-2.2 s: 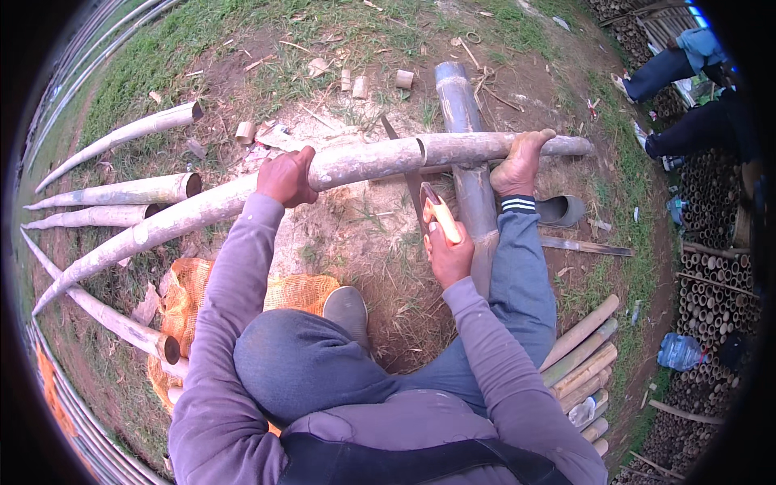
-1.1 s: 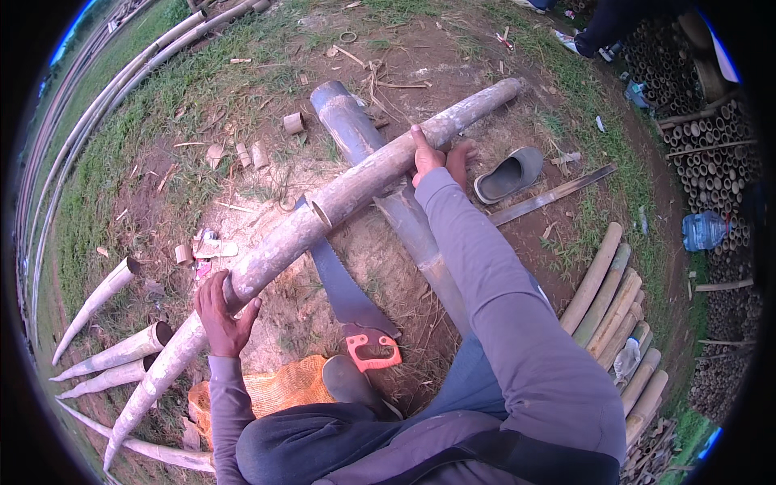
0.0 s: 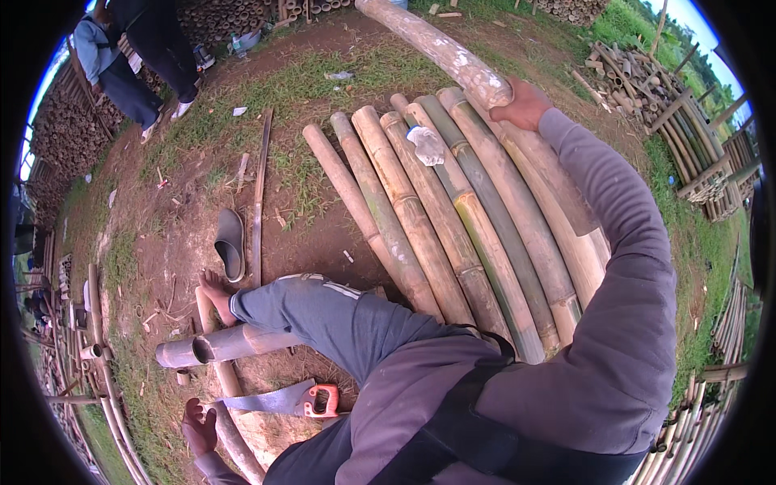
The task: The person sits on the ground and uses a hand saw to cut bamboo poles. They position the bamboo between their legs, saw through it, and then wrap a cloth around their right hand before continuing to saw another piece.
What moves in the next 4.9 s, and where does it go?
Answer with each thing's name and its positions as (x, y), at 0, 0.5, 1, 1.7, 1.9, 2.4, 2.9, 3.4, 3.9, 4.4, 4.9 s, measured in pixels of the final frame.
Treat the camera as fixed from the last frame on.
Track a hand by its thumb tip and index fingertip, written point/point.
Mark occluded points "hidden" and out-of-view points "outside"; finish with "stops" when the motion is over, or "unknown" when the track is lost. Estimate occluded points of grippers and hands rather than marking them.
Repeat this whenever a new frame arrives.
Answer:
long mottled bamboo pole: (233, 439) (240, 441) (247, 462) outside stops
short mottled bamboo section: (500, 99) (602, 190) (473, 205) stops
white knit glove with blue cuff: (426, 145) (426, 145) (426, 145) (286, 225) (242, 325) (251, 373) (253, 393) (266, 394) (279, 394) (309, 396) (353, 111)
left hand: (211, 414)/(195, 401) (237, 395)/(223, 383) (239, 425)/(225, 417) (244, 392)/(231, 378) (209, 362)/(227, 347) (241, 395)/(230, 391) (250, 407)/(247, 404) (268, 421)/(258, 406) (246, 447)/(238, 409) (268, 408)/(272, 393) (240, 412)/(239, 402)
right hand: (489, 116)/(504, 85) (612, 244)/(628, 210) (521, 149)/(524, 131) (301, 224)/(290, 217) (255, 323)/(237, 320) (256, 368)/(234, 362) (258, 400)/(255, 391) (249, 380)/(247, 376) (252, 367)/(259, 371) (281, 377)/(285, 384) (255, 185)/(243, 185)

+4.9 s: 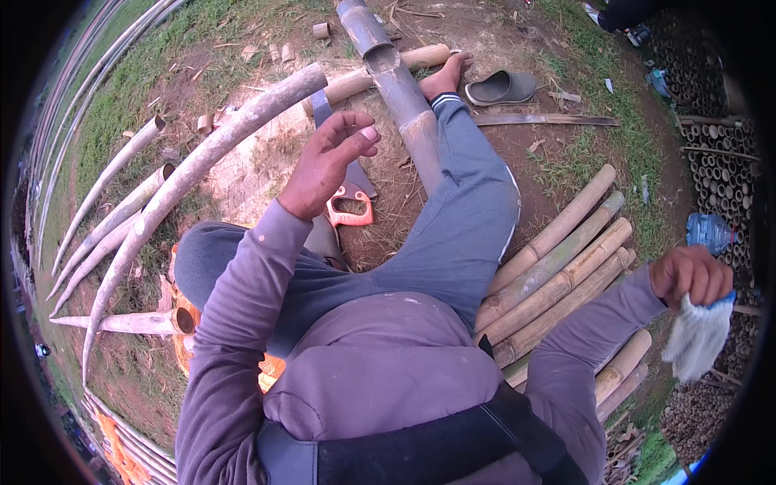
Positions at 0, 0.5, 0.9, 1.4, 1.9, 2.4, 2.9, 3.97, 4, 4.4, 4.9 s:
white knit glove with blue cuff: (700, 333) (539, 228) (409, 146) (428, 155) (399, 146) (407, 138) (415, 162) (429, 153) (429, 154) (438, 139) (453, 145)
left hand: (372, 135)/(374, 126) (413, 185)/(411, 164) (439, 208)/(428, 189) (407, 172)/(402, 165) (426, 204)/(413, 189) (410, 187)/(402, 173) (420, 206)/(419, 190) (424, 213)/(422, 197) (425, 215)/(423, 199) (420, 207)/(419, 196) (434, 218)/(429, 208)
right hand: (662, 218)/(657, 197) (535, 202)/(535, 203) (457, 190)/(434, 148) (420, 208)/(421, 174) (430, 162)/(426, 155) (429, 184)/(422, 155) (425, 173)/(421, 148) (461, 139)/(425, 119) (461, 140)/(423, 121) (460, 131)/(438, 109) (453, 128)/(451, 107)

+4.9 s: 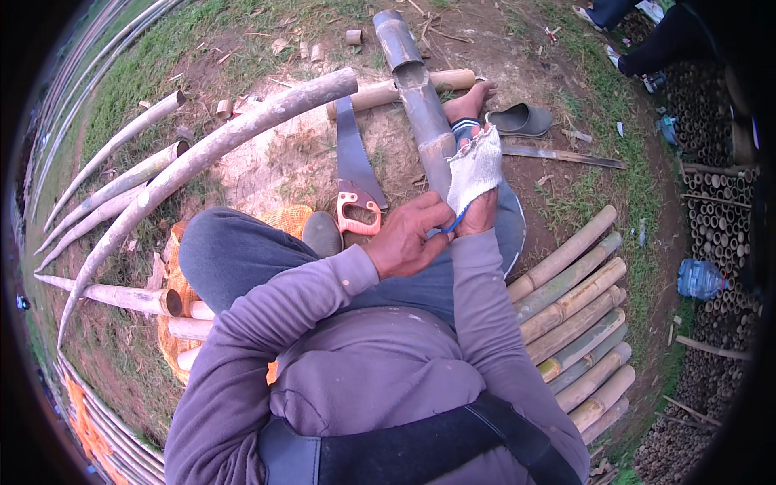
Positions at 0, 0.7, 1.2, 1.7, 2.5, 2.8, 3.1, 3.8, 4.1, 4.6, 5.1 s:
white knit glove with blue cuff: (474, 170) (446, 175) (446, 189) (406, 195) (451, 174) (446, 182) (460, 178) (456, 185) (453, 185) (417, 192) (447, 195)
left hand: (448, 237)/(446, 227) (429, 203)/(426, 195) (433, 231)/(430, 215) (421, 229)/(424, 218) (431, 205)/(419, 191) (425, 218)/(422, 211) (425, 213)/(419, 204) (438, 218)/(436, 209) (434, 216)/(431, 209) (434, 224)/(438, 213) (429, 241)/(438, 226)
right hand: (476, 153)/(476, 132) (436, 172)/(419, 164) (404, 190)/(422, 161) (370, 238)/(370, 207) (454, 122)/(444, 122) (467, 124)/(428, 125) (497, 127)/(452, 116) (439, 140)/(449, 137) (431, 145)/(440, 142) (381, 200)/(395, 183) (404, 153)/(446, 117)

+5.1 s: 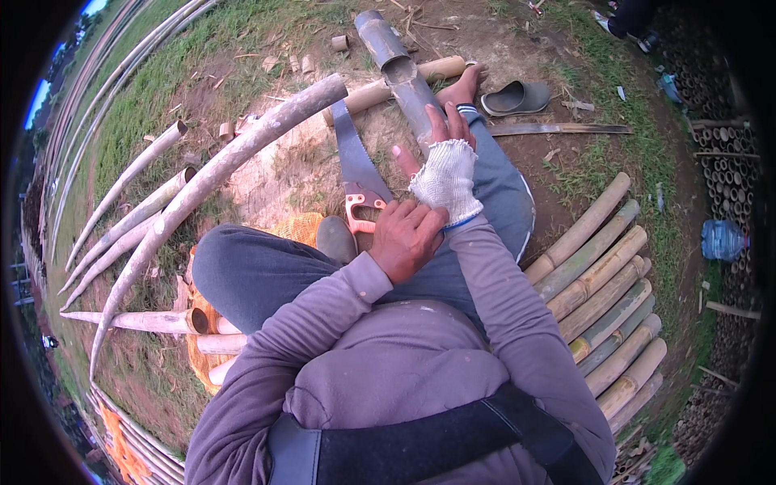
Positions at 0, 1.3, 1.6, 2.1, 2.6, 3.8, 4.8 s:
long mottled bamboo pole: (187, 199) (187, 211) (193, 217) (266, 163) (300, 116) (365, 82) (370, 66)
white knit glove with blue cuff: (446, 182) (393, 142) (369, 150) (450, 99) (525, 123) (543, 151) (469, 100)
flat split bamboo strip: (558, 127) (558, 127) (558, 127) (558, 127) (558, 127) (567, 122) (493, 40)
left hand: (435, 230)/(440, 214) (187, 199)/(205, 207) (195, 192)/(208, 196) (278, 172)/(294, 161) (252, 157)/(250, 119) (352, 104)/(350, 71) (430, 90)/(425, 63)
right hand: (398, 147)/(433, 105) (353, 128)/(355, 130) (326, 141)/(332, 141) (445, 55)/(432, 60) (508, 102)/(523, 105) (542, 124)/(549, 121) (456, 67)/(468, 63)

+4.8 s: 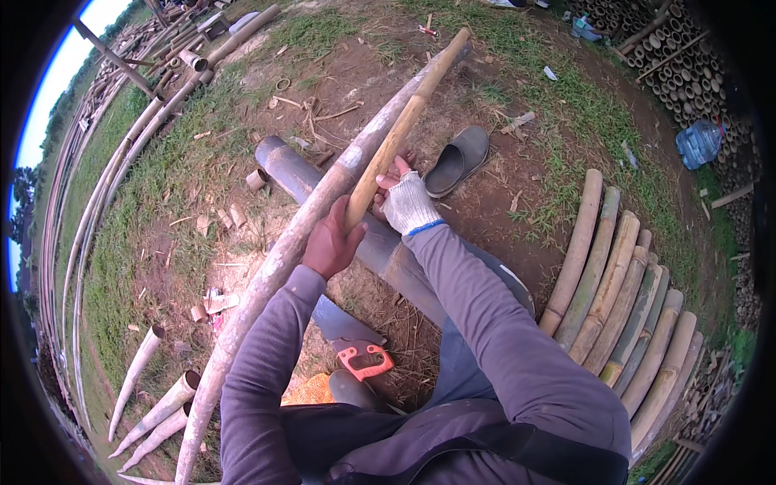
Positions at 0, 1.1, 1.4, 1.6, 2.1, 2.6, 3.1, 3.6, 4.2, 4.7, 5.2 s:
hand saw with orange handle: (342, 327) (342, 327) (341, 329) (338, 329) (408, 329) (378, 271) (377, 266) (381, 268) (358, 247) (385, 263) (346, 232)
long mottled bamboo pole: (291, 242) (247, 298) (221, 346) (204, 388) (314, 231) (302, 244) (301, 244) (300, 247) (304, 242) (266, 284) (250, 293)
white knit glove with blue cuff: (410, 204) (398, 347) (387, 368) (385, 372) (533, 347) (478, 321) (470, 317) (470, 321) (440, 294) stops
flat split bamboo strip: (404, 124) (382, 115) (381, 119) (376, 123) (359, 142) (356, 146) (352, 149) (352, 150) (358, 142) (449, 133) (471, 180)
left hand: (364, 227)/(345, 194) (326, 191)/(321, 179) (323, 188)/(320, 180) (323, 192)/(319, 180) (325, 196)/(318, 176) (323, 199)/(319, 177) (322, 199)/(319, 176) (323, 200)/(319, 177) (324, 194)/(321, 175) (420, 187)/(404, 164) (306, 270)/(275, 231)
right hand: (379, 177)/(390, 156) (382, 362)/(372, 348) (379, 377)/(371, 369) (375, 376)/(363, 364) (485, 375)/(477, 356) (419, 324)/(434, 313) (417, 314)/(429, 309) (424, 314)/(427, 303) (401, 281)/(408, 275) (393, 280)/(397, 270) (387, 276)/(390, 243)

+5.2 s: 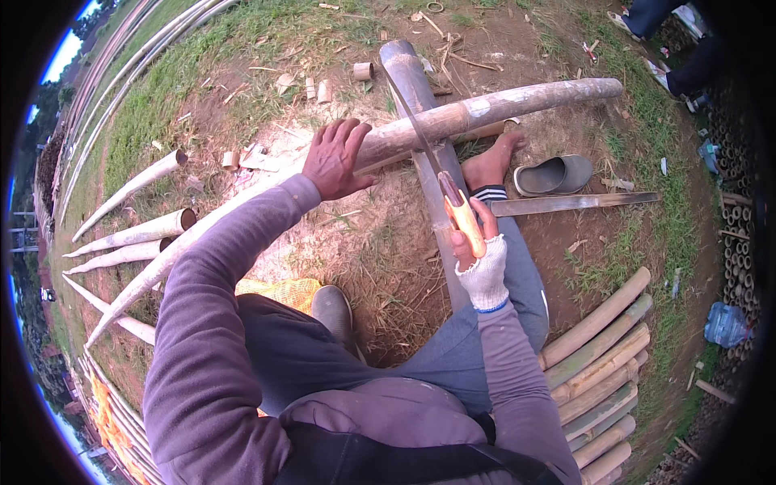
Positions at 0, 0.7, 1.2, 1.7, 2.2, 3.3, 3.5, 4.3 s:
hand saw with orange handle: (436, 167) (403, 171) (414, 205) (407, 198) (402, 181) (398, 173) (412, 202) (390, 152)
long mottled bamboo pole: (309, 167) (273, 187) (264, 196) stops
white knit glove with blue cuff: (484, 274) (462, 283) (469, 326) (462, 316) (459, 297) (461, 289) (466, 317) (451, 246)
left hand: (371, 178)/(366, 125) (302, 200)/(298, 167) (321, 190)/(309, 165) (322, 191)/(310, 169) (323, 189)/(310, 166) stops
right hand: (452, 232)/(471, 204) (432, 234)/(444, 211) (441, 279)/(456, 247) (437, 265)/(448, 237) (429, 245)/(439, 225) (434, 237)/(441, 218) (439, 261)/(447, 238) (422, 205)/(430, 189)

